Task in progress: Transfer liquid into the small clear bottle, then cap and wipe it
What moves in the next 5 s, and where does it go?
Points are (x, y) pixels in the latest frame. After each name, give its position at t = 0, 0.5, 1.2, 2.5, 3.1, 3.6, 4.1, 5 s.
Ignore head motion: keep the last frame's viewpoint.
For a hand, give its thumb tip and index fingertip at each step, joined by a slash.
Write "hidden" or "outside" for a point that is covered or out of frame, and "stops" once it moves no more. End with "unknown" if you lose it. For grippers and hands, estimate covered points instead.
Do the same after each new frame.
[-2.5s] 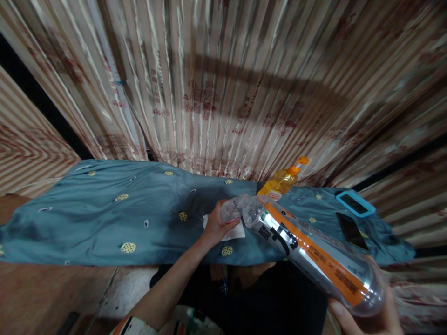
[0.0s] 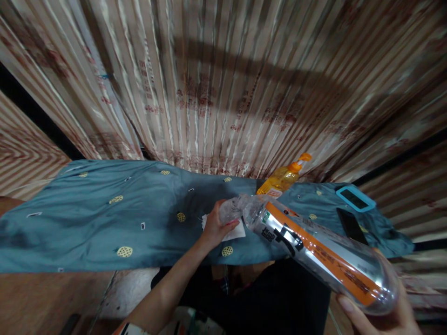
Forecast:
right hand: (334, 284)/(376, 257) (333, 288)/(378, 258) (335, 289)/(379, 260) (328, 280)/(372, 262) (330, 283)/(371, 265) (330, 282)/(372, 265) (331, 281)/(381, 260) (328, 283)/(384, 262)

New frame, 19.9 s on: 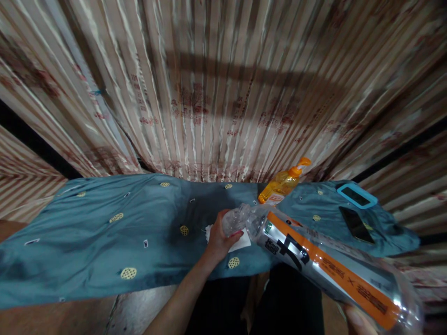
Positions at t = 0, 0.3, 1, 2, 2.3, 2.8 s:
large clear bottle with orange and silver label: hidden (333, 273) (332, 272) (328, 267) (325, 266) (328, 268)

